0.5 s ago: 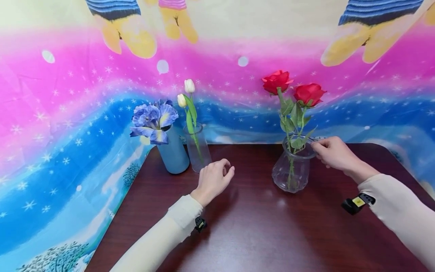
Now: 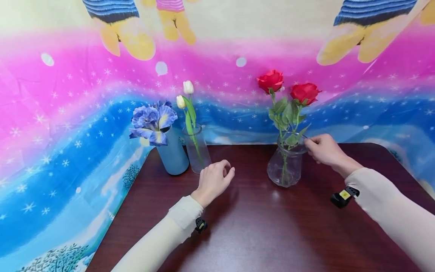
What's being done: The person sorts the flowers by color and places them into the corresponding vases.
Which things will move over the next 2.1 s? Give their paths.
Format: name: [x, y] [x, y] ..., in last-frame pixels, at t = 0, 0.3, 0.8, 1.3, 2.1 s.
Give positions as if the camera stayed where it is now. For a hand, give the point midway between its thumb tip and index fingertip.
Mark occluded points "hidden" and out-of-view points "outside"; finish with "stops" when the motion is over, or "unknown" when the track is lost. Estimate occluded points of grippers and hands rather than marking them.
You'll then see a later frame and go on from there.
clear glass vase with red roses: [285, 162] [283, 159] [279, 158] [279, 156] [276, 153]
right hand: [313, 146] [308, 143] [302, 142] [296, 135] [287, 139]

